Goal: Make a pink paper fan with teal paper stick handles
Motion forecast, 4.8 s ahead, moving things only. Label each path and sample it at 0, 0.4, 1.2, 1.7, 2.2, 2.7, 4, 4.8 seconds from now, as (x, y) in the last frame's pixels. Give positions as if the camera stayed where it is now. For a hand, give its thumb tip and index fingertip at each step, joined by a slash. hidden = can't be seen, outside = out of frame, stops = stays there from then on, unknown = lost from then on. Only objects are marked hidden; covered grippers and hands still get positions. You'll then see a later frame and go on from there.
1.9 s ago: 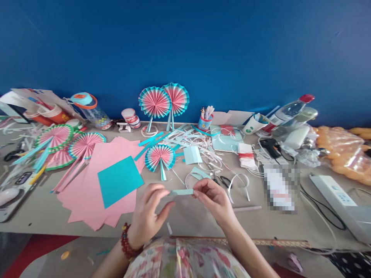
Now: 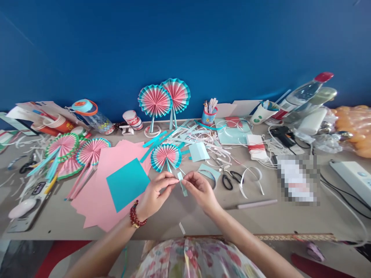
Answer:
small pink and teal pleated paper fan: (166, 158) (166, 157) (168, 168) stops
light teal paper stick handle: (182, 184) (188, 186) (197, 192) (195, 193) (193, 193) (193, 193) (191, 193) (194, 193)
left hand: (173, 185)/(181, 183) (165, 174)/(171, 172) (184, 185)/(188, 185) (184, 186)/(187, 187) (184, 186)/(186, 187) (184, 186)/(187, 187) (184, 186)/(186, 187) (183, 185)/(184, 187)
right hand: (183, 180)/(185, 183) (186, 186)/(186, 189) (201, 192)/(196, 193) (198, 194)/(192, 196) (196, 196)/(191, 196) (195, 195)/(191, 196) (194, 195)/(190, 195) (196, 192)/(192, 193)

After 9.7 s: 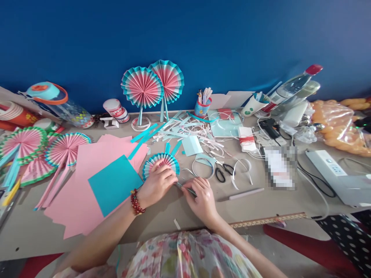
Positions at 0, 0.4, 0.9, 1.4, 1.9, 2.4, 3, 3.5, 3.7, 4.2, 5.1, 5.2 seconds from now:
small pink and teal pleated paper fan: (161, 165) (160, 164) (164, 164) (163, 174) (164, 172) (162, 171) (160, 167) stops
light teal paper stick handle: (187, 190) (186, 195) (189, 201) (187, 218) (174, 237) (169, 230) (174, 228) stops
light teal paper piece: (205, 159) (205, 159) (205, 159) (205, 159) (205, 159) (205, 159) (205, 159) (205, 159) (205, 159) (210, 152) (194, 202) (194, 201)
left hand: (175, 179)/(178, 181) (171, 178)/(179, 180) (172, 185)/(179, 179) (174, 198)/(174, 201) (172, 201)/(171, 194) (165, 198)/(167, 191) (154, 196)/(156, 190) (156, 197)/(168, 191) (154, 194)/(165, 186) (165, 195)/(173, 189) (190, 209)/(190, 212) (189, 207)/(190, 209)
right hand: (186, 186)/(185, 191) (185, 191)/(181, 190) (192, 189)/(186, 188) (184, 201)/(182, 193) (179, 214)/(173, 213) (183, 205)/(177, 206) (187, 204)/(180, 205) (212, 189)/(205, 189) (230, 170)/(224, 169) (222, 152)/(217, 153) (204, 209)/(202, 212) (202, 210)/(201, 210)

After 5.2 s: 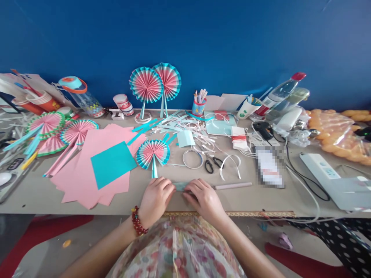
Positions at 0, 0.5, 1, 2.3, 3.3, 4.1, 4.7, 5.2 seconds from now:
left hand: (174, 189)/(175, 192) (172, 185)/(174, 188) (170, 186)/(173, 187) (169, 188)/(168, 190) (169, 188)/(174, 189) (167, 197)/(177, 190) (170, 194)/(174, 193) (168, 184)/(169, 187)
right hand: (185, 192)/(185, 193) (183, 185)/(186, 187) (184, 185)/(186, 187) (183, 184)/(185, 186) (184, 185)/(185, 185) (189, 192)/(181, 186) (184, 188)/(183, 189) (184, 181)/(184, 183)

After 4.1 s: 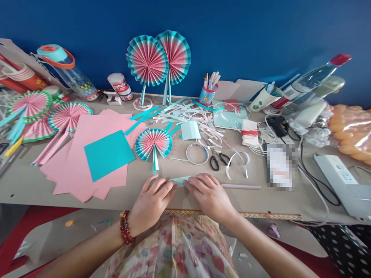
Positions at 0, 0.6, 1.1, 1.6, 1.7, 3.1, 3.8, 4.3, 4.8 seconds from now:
left hand: (168, 194)/(178, 187) (172, 192)/(176, 190) (170, 180)/(170, 184) (171, 178)/(169, 182) (171, 178)/(169, 182) (172, 193)/(180, 184) (175, 193)/(180, 185) (173, 202)/(177, 184) (174, 213)/(176, 187)
right hand: (192, 190)/(184, 184) (187, 186)/(185, 186) (186, 178)/(186, 180) (186, 177)/(187, 180) (186, 176)/(187, 179) (187, 176)/(187, 180) (185, 191)/(180, 180) (192, 192)/(186, 178) (191, 183)/(188, 177)

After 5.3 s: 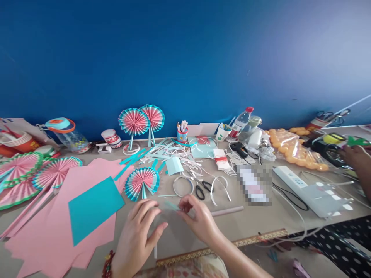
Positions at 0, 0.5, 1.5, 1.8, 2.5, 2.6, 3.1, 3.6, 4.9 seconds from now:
light teal paper piece: (171, 206) (167, 194) (159, 185) (154, 177) stops
black-handled scissors: (201, 188) (203, 188) (209, 177) (178, 195) (173, 203) stops
left hand: (164, 218)/(165, 212) (171, 192)/(171, 199) (165, 188)/(163, 192) (159, 181)/(157, 189) stops
right hand: (181, 211)/(181, 210) (206, 192)/(211, 190) (210, 178)/(207, 185) (176, 202)/(180, 204) (172, 206)/(171, 211) (172, 207)/(171, 211) (169, 207)/(171, 212) (169, 206)/(173, 212) (169, 206)/(176, 212)

